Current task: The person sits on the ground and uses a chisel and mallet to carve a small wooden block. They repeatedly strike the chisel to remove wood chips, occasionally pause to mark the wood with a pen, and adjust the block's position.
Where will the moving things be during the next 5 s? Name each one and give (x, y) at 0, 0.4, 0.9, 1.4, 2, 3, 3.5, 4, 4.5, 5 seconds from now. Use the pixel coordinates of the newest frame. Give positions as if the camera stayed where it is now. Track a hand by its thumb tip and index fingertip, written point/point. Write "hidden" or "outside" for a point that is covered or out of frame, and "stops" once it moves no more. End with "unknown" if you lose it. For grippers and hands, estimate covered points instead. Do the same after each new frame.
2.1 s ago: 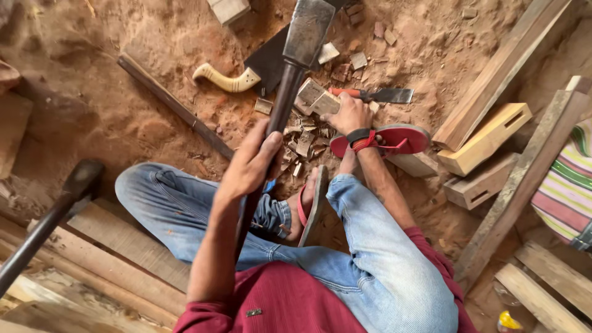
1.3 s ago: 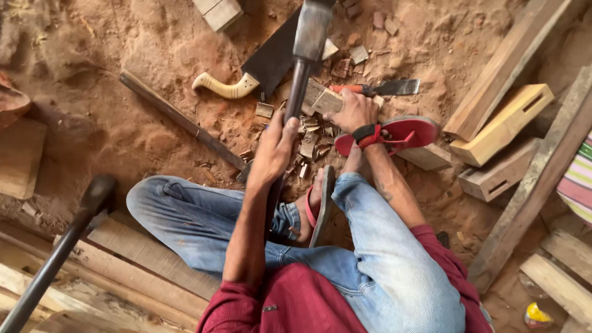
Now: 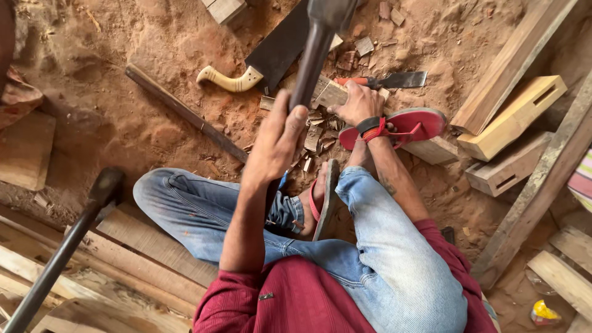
adze with long dark handle: (300, 102) (291, 94) (302, 102) (285, 98) (291, 97) (282, 99) (283, 95) (295, 104) (302, 103) (301, 119)
left hand: (300, 112)/(304, 114) (289, 107)/(296, 106) (300, 115)/(302, 110) (285, 109)/(294, 110) (289, 110)/(296, 108) (278, 112)/(285, 115) (280, 108)/(287, 111) (294, 113)/(299, 113) (302, 113)/(304, 113) (306, 123)/(302, 110)

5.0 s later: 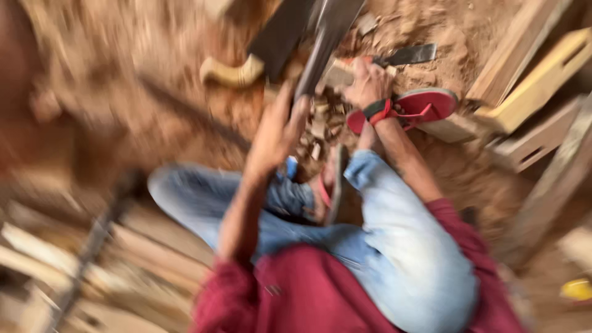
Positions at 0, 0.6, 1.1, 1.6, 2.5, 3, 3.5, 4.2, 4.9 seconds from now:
adze with long dark handle: (302, 94) (309, 75) (300, 102) (300, 111) (302, 64) (300, 69) (296, 112) (196, 186) (202, 181)
wooden workpiece with pen markings: (340, 79) (340, 75) (340, 77) (344, 79) (341, 74) (341, 73) (344, 74) (337, 72) (342, 92)
left hand: (306, 98)/(303, 85) (313, 82)/(314, 84) (306, 97)/(304, 86) (310, 99)/(307, 95) (298, 84)/(300, 80) (299, 86)/(303, 83) (307, 112)/(301, 107) (228, 150)/(219, 143) (294, 125)/(282, 123)
right hand: (343, 85)/(350, 66) (339, 85)/(353, 67) (339, 77)/(355, 58) (337, 81)/(356, 73) (339, 88)/(355, 71) (341, 84)/(355, 63) (337, 81)/(355, 66) (335, 54)/(355, 63) (341, 66)/(350, 63)

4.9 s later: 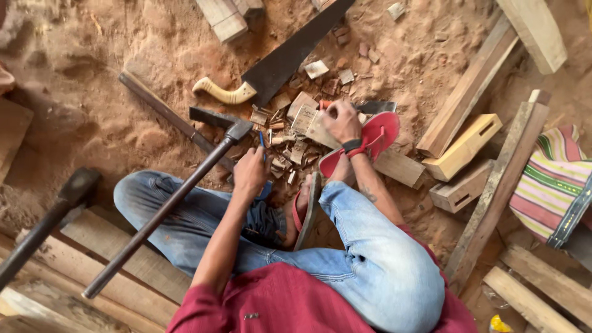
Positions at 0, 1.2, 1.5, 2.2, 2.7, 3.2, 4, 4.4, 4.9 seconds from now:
wooden workpiece with pen markings: (324, 132) (336, 129) stops
blue pen: (263, 146) (263, 179) (264, 170) (284, 131) (271, 127) (277, 138) (287, 130) stops
blue and white tape measure: (265, 190) (261, 188) (260, 181) (307, 145) (329, 94) (318, 95) (317, 99) (316, 100) (314, 104)
left hand: (273, 156)/(262, 152) (262, 195)/(251, 174) (274, 185)/(254, 171) (305, 138)/(305, 140) (288, 131)/(290, 135) (281, 139)/(290, 146) (292, 118)/(296, 115) stops
right hand: (322, 111)/(330, 110) (376, 171)/(380, 165) (317, 140)/(315, 134) (306, 150)/(297, 126) (324, 107)/(328, 99) (321, 97)/(325, 94) (319, 98)/(323, 95) (316, 95)/(323, 98) (312, 97)/(316, 95)

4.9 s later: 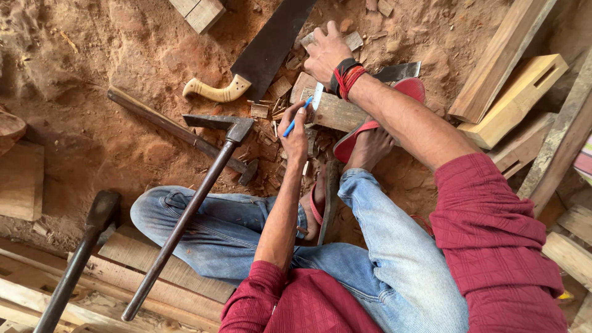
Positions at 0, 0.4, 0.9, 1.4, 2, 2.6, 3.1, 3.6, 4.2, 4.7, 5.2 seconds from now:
wooden workpiece with pen markings: (350, 115) (350, 115) (350, 115) (350, 115) (350, 115) (350, 115) (350, 115) (350, 115) (350, 115) (350, 115) (336, 114)
blue pen: (296, 118) (304, 118) (304, 117) (307, 117) (313, 123) (312, 122) (314, 123) (313, 122) (311, 122) (281, 142) (297, 163)
blue and white tape measure: (320, 83) (327, 83) (327, 83) (351, 95) (370, 100) (368, 100) (369, 99) (366, 99) (380, 86) (393, 73) (391, 109)
left hand: (300, 108)/(303, 99) (301, 110)/(302, 102) (303, 109)/(304, 103) (308, 111)/(307, 103) (313, 117)/(311, 107) (316, 114)/(311, 105) (316, 115)/(312, 106) (313, 117)/(310, 107) (316, 113)/(312, 105) (293, 137)/(287, 141) (228, 98)/(229, 63)
right hand: (318, 72)/(323, 68) (316, 72)/(322, 69) (317, 72)/(321, 68) (346, 95)/(357, 83) (364, 106)/(368, 97) (364, 108)/(372, 99) (363, 107)/(368, 99) (356, 108)/(364, 96) (340, 108)/(357, 97) (338, 98)/(356, 80) (326, 122)/(341, 99)

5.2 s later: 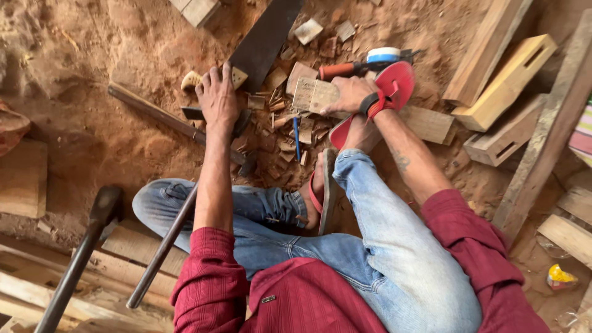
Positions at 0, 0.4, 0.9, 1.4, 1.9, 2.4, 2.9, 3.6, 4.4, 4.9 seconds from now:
wooden workpiece with pen markings: (331, 98) (333, 87) (323, 95) (327, 95) (325, 97) (324, 94) (325, 94) (327, 96) (325, 94) (322, 90)
hand saw with cream handle: (266, 39) (273, 19) (296, 123) (315, 100) (322, 79) (320, 89) (314, 101) (308, 129) (328, 66) (329, 59)
left hand: (225, 92)/(226, 57) (230, 81)/(234, 42) (298, 145)/(288, 126) (309, 138)/(306, 107) (315, 127)/(312, 99) (305, 164)/(300, 139) (299, 168)/(296, 145) (292, 200)/(288, 174) (311, 133)/(309, 105) (318, 123)/(312, 91)
right hand: (322, 113)/(336, 91) (325, 100)/(334, 71) (335, 87)/(337, 81) (335, 99)/(332, 75) (338, 95)/(326, 84) (337, 99)/(329, 88) (338, 103)/(332, 88) (338, 93)/(337, 75) (341, 90)/(338, 72) (342, 88)/(339, 69)

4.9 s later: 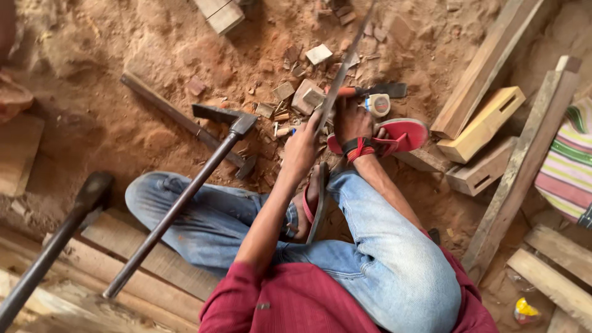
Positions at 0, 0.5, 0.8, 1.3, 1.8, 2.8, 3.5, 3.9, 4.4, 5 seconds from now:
hand saw with cream handle: (337, 81) (337, 84) (313, 132) (313, 130) (312, 133) (322, 108) (336, 79) (336, 77) (309, 136) (307, 141)
left hand: (318, 139)/(317, 109) (315, 143)/(315, 111) (283, 211)/(284, 180) (283, 206)/(284, 180) (292, 194)/(291, 170) (296, 180)/(299, 148) (314, 145)/(315, 113) (322, 142)/(319, 107) (285, 203)/(287, 178) (283, 210)/(282, 184)
right hand: (342, 113)/(341, 95) (342, 114)/(340, 96) (342, 114)/(339, 96) (343, 113)/(340, 94) (340, 101)/(336, 81) (339, 107)/(337, 96) (336, 105)/(328, 90) (333, 102)/(327, 91) (343, 97)/(340, 95) (341, 103)/(343, 97)

